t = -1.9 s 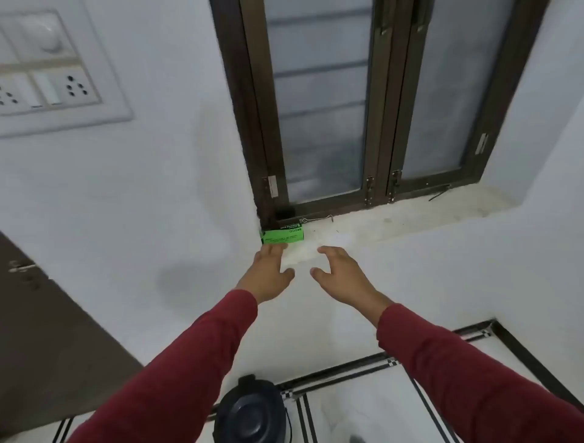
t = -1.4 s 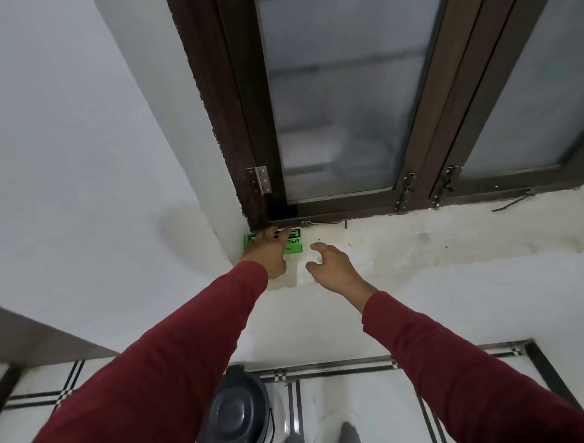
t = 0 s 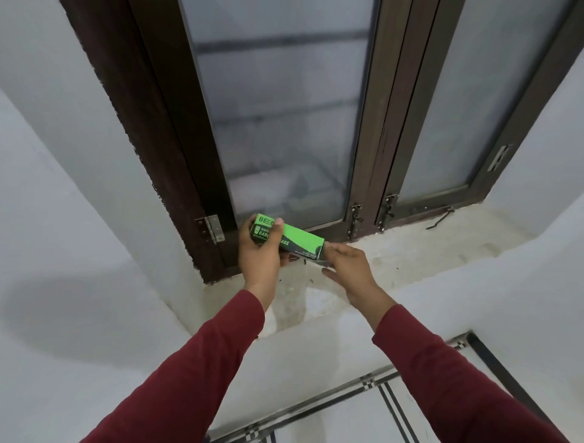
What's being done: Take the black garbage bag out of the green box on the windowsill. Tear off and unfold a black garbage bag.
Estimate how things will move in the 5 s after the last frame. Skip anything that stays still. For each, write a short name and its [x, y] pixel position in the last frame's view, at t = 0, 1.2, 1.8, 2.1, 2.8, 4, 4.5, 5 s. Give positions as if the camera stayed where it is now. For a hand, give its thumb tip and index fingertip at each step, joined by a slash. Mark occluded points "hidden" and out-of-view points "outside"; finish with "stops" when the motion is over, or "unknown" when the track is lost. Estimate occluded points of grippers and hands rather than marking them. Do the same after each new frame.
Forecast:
green garbage bag box: [288, 238] [287, 281] hidden hidden hidden hidden hidden hidden
roll of black garbage bags: hidden [307, 260] [276, 267] [272, 272] [273, 279] [275, 285] [270, 279] [274, 286]
single black garbage bag: hidden hidden hidden hidden [300, 273] [310, 273] [312, 280] [316, 278]
left hand: [276, 217]/[260, 215] [276, 255]/[269, 261] [285, 256]/[288, 259] [290, 262]/[291, 265] [281, 273]/[289, 266] [283, 264]/[286, 262] [287, 261]/[284, 259] [282, 262]/[284, 263]
right hand: [324, 244]/[321, 247] [309, 256]/[308, 267] [325, 269]/[310, 253] [295, 264]/[311, 263] [297, 265]/[312, 265] [339, 267]/[322, 255] [301, 252]/[310, 259] [331, 267]/[311, 266]

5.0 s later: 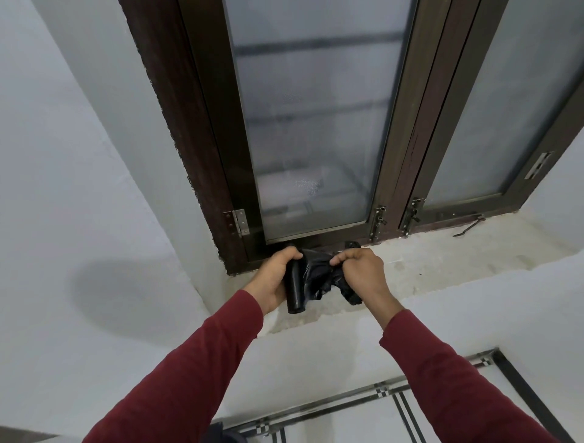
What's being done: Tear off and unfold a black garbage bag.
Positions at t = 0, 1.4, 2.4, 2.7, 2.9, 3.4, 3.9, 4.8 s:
roll of black garbage bags: [295, 281] [287, 278] [294, 283] [287, 280] [287, 282] [283, 284] [285, 289] [281, 289]
single black garbage bag: [336, 277] [338, 277] [338, 280] [332, 286] [332, 289] [336, 294] [325, 287] [322, 290]
left hand: [304, 258]/[305, 260] [298, 268]/[297, 263] [299, 267]/[307, 263] [304, 266]/[303, 264] [302, 272]/[303, 263] [307, 268]/[301, 258] [310, 273]/[299, 266] [302, 271]/[300, 264]
right hand: [352, 267]/[332, 265] [340, 266]/[335, 257] [352, 268]/[327, 260] [316, 261]/[330, 263] [315, 269]/[327, 262] [311, 271]/[317, 274] [314, 270]/[318, 266] [309, 265]/[310, 270]

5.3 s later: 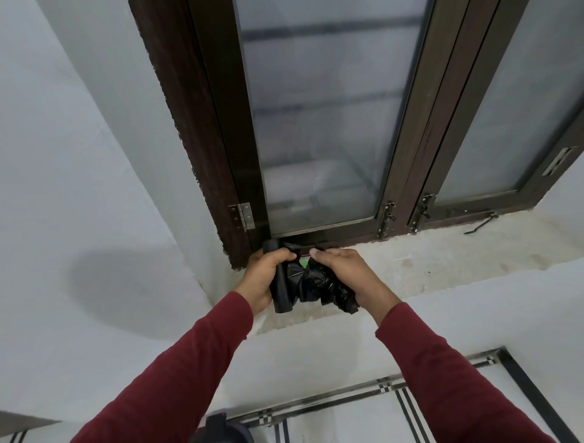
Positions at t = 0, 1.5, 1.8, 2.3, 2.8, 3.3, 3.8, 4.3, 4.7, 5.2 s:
roll of black garbage bags: [278, 277] [289, 278] [276, 270] [285, 273] [301, 253] [320, 243] [326, 240] [322, 241] [322, 239] [321, 230]
single black garbage bag: [330, 287] [344, 291] [372, 281] [358, 261] [363, 285] stops
left hand: [297, 257]/[294, 252] [318, 279]/[312, 263] [303, 264]/[296, 250] [308, 260]/[307, 254] [308, 241]/[316, 240] [310, 247]/[308, 234] [306, 233]/[309, 216] [296, 232]/[306, 225] [290, 230]/[302, 229] [303, 233]/[305, 216]
right hand: [305, 256]/[309, 263] [327, 272]/[324, 268] [379, 256]/[375, 259] [376, 258]/[365, 236] [334, 245]/[317, 250] [326, 258]/[326, 249] [346, 246]/[343, 236] [354, 246]/[359, 241] [347, 250]/[349, 218] [340, 238]/[336, 224]

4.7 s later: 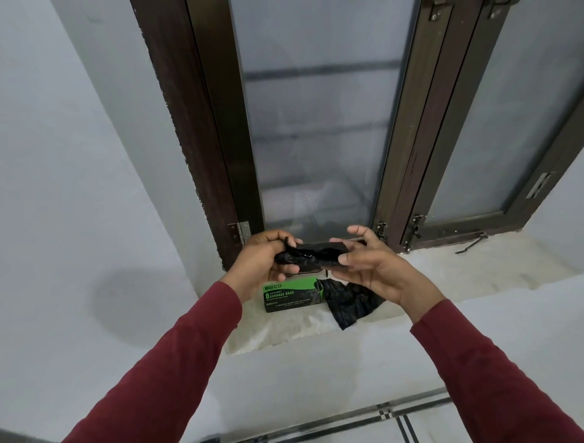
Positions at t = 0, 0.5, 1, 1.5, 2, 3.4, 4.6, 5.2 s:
green garbage bag box: [293, 294] [293, 294] [293, 294] [293, 294] [305, 288] [276, 292] [278, 287] [277, 286]
roll of black garbage bags: [315, 256] [314, 247] [317, 254] [316, 266] [346, 277] [297, 253] [280, 270] hidden
left hand: [286, 247]/[296, 246] [297, 250]/[299, 234] [296, 242]/[300, 238] [309, 247]/[306, 254] [300, 295]/[316, 270] [292, 274]/[281, 256] [292, 282]/[269, 251] [284, 286]/[272, 262]
right hand: [338, 266]/[341, 236] [332, 255]/[328, 241] [357, 243]/[353, 242] [315, 271]/[317, 260] [341, 273]/[340, 273] [313, 261]/[292, 246] [295, 249]/[282, 248] [275, 264]/[271, 255]

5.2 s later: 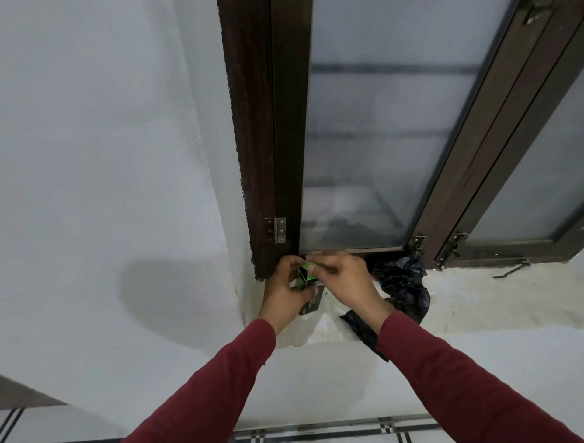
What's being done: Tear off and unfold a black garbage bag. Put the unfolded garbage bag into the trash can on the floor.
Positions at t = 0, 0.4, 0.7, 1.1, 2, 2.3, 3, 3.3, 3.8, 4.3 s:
green garbage bag box: [308, 288] [309, 289] [310, 284] [297, 291] [284, 301] stops
single black garbage bag: [401, 297] [401, 297] [401, 297] [401, 297] [475, 315] [522, 422] hidden hidden hidden hidden
left hand: [315, 288]/[306, 262] [313, 285]/[312, 265] [302, 255]/[290, 255] [267, 280]/[271, 284] [385, 295]/[381, 306] [401, 333]/[392, 321] outside outside outside unknown
right hand: [309, 265]/[306, 255] [310, 273]/[308, 269] [314, 289]/[321, 275] [304, 284]/[312, 279] [398, 361]/[385, 312] [403, 320]/[397, 300] outside outside outside unknown

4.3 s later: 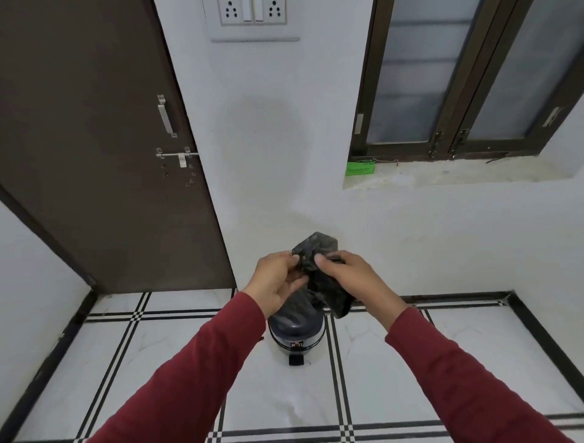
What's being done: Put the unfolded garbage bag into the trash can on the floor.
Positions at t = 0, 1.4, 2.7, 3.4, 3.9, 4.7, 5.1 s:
single black garbage bag: [323, 272] [258, 289] [287, 289] [273, 317] [270, 302] [290, 299] [295, 292]
left hand: [295, 263]/[298, 254] [233, 276]/[224, 256] [242, 329]/[237, 321] [230, 312]/[239, 307] [230, 303]/[243, 296] [253, 300]/[254, 291] [267, 300]/[266, 286]
right hand: [315, 256]/[319, 260] [296, 286]/[304, 279] [349, 327]/[346, 322] [327, 302]/[319, 292] [315, 292]/[314, 281] [339, 295]/[333, 291] [326, 293]/[337, 274]

